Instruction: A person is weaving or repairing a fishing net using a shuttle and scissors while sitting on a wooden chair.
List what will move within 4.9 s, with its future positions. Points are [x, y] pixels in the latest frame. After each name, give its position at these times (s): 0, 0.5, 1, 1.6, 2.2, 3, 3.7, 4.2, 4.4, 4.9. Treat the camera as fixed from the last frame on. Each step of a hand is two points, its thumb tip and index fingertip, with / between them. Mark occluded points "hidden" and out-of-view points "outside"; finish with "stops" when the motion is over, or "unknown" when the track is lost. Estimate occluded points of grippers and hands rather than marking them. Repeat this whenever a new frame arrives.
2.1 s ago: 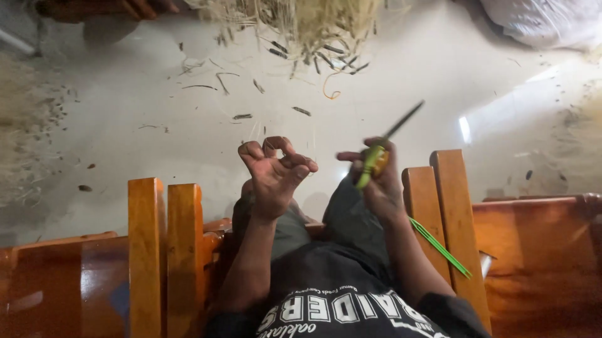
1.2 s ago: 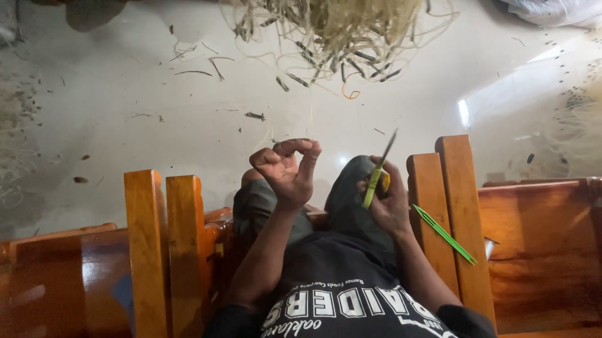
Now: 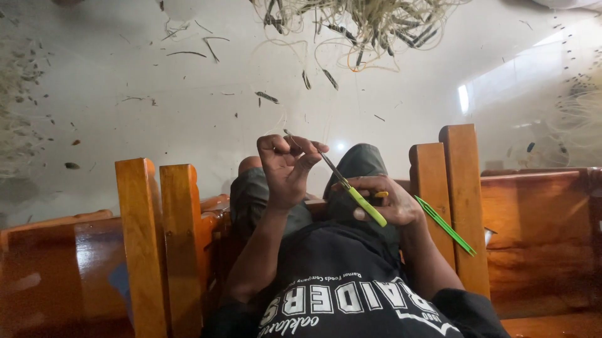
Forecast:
green-handled scissors: [348, 187] [346, 184] [451, 158] [456, 177] [438, 157] [457, 185] stops
yellow netting shuttle: [380, 194] [378, 194] [463, 162] [464, 182] [465, 169] [467, 139] [425, 141] [445, 140] [453, 148] [498, 156]
weighted fishing net line: [295, 142] [294, 141] [212, 125] [149, 98] [241, 128] [276, 142] [296, 153] [284, 157] stops
left hand: [319, 152]/[287, 147] [321, 155]/[288, 148] [226, 140]/[199, 138] [195, 99]/[132, 123] [233, 165]/[225, 144] [320, 160]/[283, 153] [317, 170]/[283, 170] [308, 171]/[280, 174] [307, 170]/[279, 172] [298, 171]/[271, 177]
right hand: [352, 216]/[336, 189] [350, 210]/[337, 183] [449, 172]/[461, 162] [464, 189]/[462, 181] [449, 162]/[446, 156] [491, 140]/[476, 120] [438, 133]/[419, 127] [455, 135]/[437, 133] [468, 138]/[450, 134] [513, 147]/[492, 148]

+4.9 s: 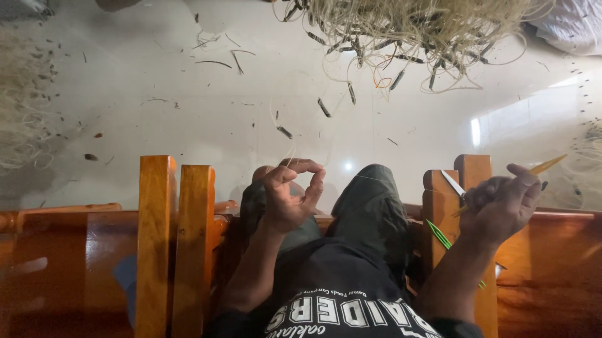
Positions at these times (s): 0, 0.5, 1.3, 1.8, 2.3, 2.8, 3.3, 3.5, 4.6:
yellow netting shuttle: [515, 181] [368, 185] [326, 124] [326, 112] [339, 152] [344, 158] [384, 178] [375, 180] [370, 193]
weighted fishing net line: [303, 163] [306, 164] [259, 154] [254, 139] [283, 135] [292, 153] [324, 165] [322, 172] [318, 185]
left hand: [320, 176]/[296, 177] [336, 195]/[299, 185] [278, 190]/[248, 172] [229, 186]/[220, 165] [291, 161]/[233, 158] [293, 165]/[243, 167] [327, 175]/[282, 174] [327, 181]/[284, 181] [324, 194]/[282, 196]
right hand: [530, 174]/[508, 173] [348, 200]/[353, 175] [301, 131]/[293, 115] [303, 108]/[300, 103] [308, 156]/[306, 152] [312, 160]/[310, 157] [347, 178]/[347, 170] [337, 185]/[336, 180] [330, 198]/[330, 192]

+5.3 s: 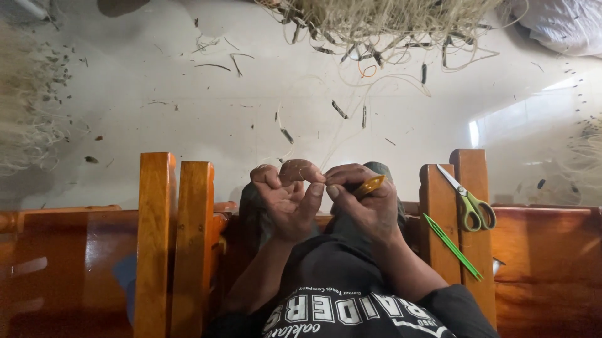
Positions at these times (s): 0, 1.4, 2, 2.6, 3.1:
yellow netting shuttle: [369, 187] [310, 249] [370, 163] [384, 178] [336, 165]
weighted fishing net line: [316, 175] [310, 136] [318, 146] [301, 125] [318, 143]
left hand: [321, 183]/[280, 185] [322, 147]/[293, 148] [337, 158]/[300, 161] [315, 134]/[285, 144] [336, 157]/[301, 160]
right hand: [325, 192]/[329, 185] [331, 239]/[322, 246] [369, 174]/[387, 149] [375, 190]/[362, 189] [326, 170]/[334, 176]

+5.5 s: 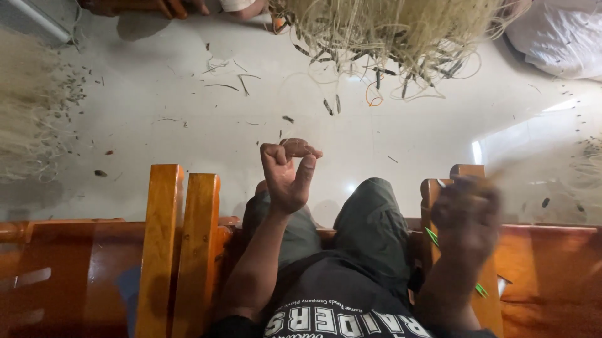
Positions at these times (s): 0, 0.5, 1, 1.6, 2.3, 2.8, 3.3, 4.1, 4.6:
yellow netting shuttle: [475, 186] [356, 205] [340, 224] [347, 161] [365, 216] [375, 198] [335, 221] [326, 290] [361, 222]
weighted fishing net line: [301, 146] [294, 148] [283, 145] [279, 152] [309, 148] [298, 145] [306, 147] [306, 193] [290, 180]
left hand: [311, 156]/[289, 164] [317, 164]/[290, 169] [311, 156]/[279, 167] [286, 154]/[266, 168] [319, 154]/[298, 166] [312, 155]/[290, 164] [327, 160]/[296, 169] [318, 205]/[292, 204] [310, 195]/[280, 185]
right hand: [475, 199]/[474, 194] [346, 213]/[345, 227] [329, 228]/[336, 241] [353, 159]/[355, 146] [344, 204]/[343, 191] [366, 209]/[360, 214] [329, 229]/[336, 240] [321, 276]/[337, 285] [370, 251]/[361, 203]

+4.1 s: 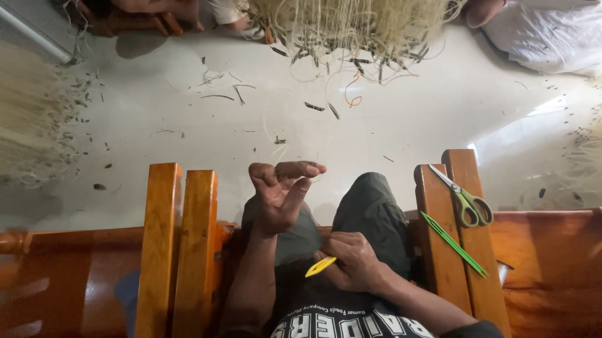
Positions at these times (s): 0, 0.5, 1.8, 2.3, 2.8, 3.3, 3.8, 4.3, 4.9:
yellow netting shuttle: [323, 266] [350, 189] [347, 145] [323, 167] [308, 259] [462, 190] [328, 165] [450, 213] [320, 223]
weighted fishing net line: [297, 167] [282, 155] [284, 154] [304, 158] [290, 134] [283, 142] [291, 155] [313, 146] [315, 145]
left hand: [309, 180]/[285, 178] [302, 170]/[272, 160] [306, 171]/[270, 173] [328, 178]/[297, 173] [308, 153]/[278, 148] [280, 163]/[271, 155] [291, 176]/[283, 168] [298, 164]/[301, 158] [320, 158]/[304, 162]
right hand: [317, 253]/[333, 261] [360, 214]/[349, 171] [353, 146]/[363, 128] [333, 169]/[323, 147] [318, 320]/[293, 319] [452, 196]/[451, 187] [343, 164]/[334, 159] [406, 218]/[397, 200] [327, 221]/[310, 210]

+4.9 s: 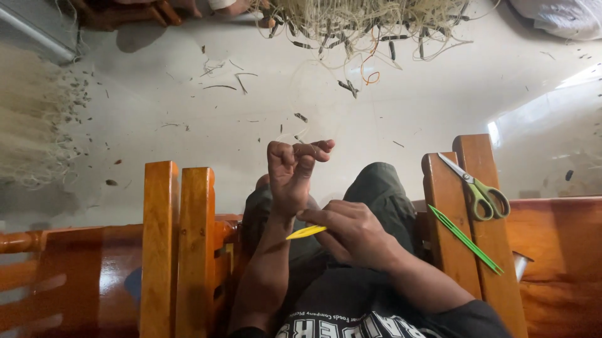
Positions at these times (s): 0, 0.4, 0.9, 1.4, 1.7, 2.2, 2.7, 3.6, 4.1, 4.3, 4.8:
yellow netting shuttle: [311, 231] [306, 230] [308, 226] [309, 248] [307, 240] [360, 143] [319, 160] [396, 191] [376, 257] [365, 249] [348, 153]
weighted fishing net line: [305, 145] [299, 143] [301, 146] [300, 147] [301, 144] [302, 139] [309, 134] [296, 122] [307, 127] [302, 129] [293, 135]
left hand: [311, 160]/[294, 164] [302, 158]/[290, 166] [304, 161]/[291, 171] [309, 166]/[294, 163] [319, 165]/[295, 164] [295, 144]/[299, 156] [316, 141]/[317, 149] [297, 143]/[298, 151] [322, 140]/[301, 156] [312, 145]/[300, 156] [294, 144]/[300, 160]
right hand: [319, 229]/[301, 216] [315, 231]/[300, 221] [316, 226]/[303, 217] [316, 238]/[300, 238] [317, 236]/[305, 234] [358, 143]/[361, 134] [330, 160]/[324, 142] [383, 197]/[383, 190] [350, 249]/[334, 241] [345, 244]/[328, 238] [356, 155]/[359, 145]

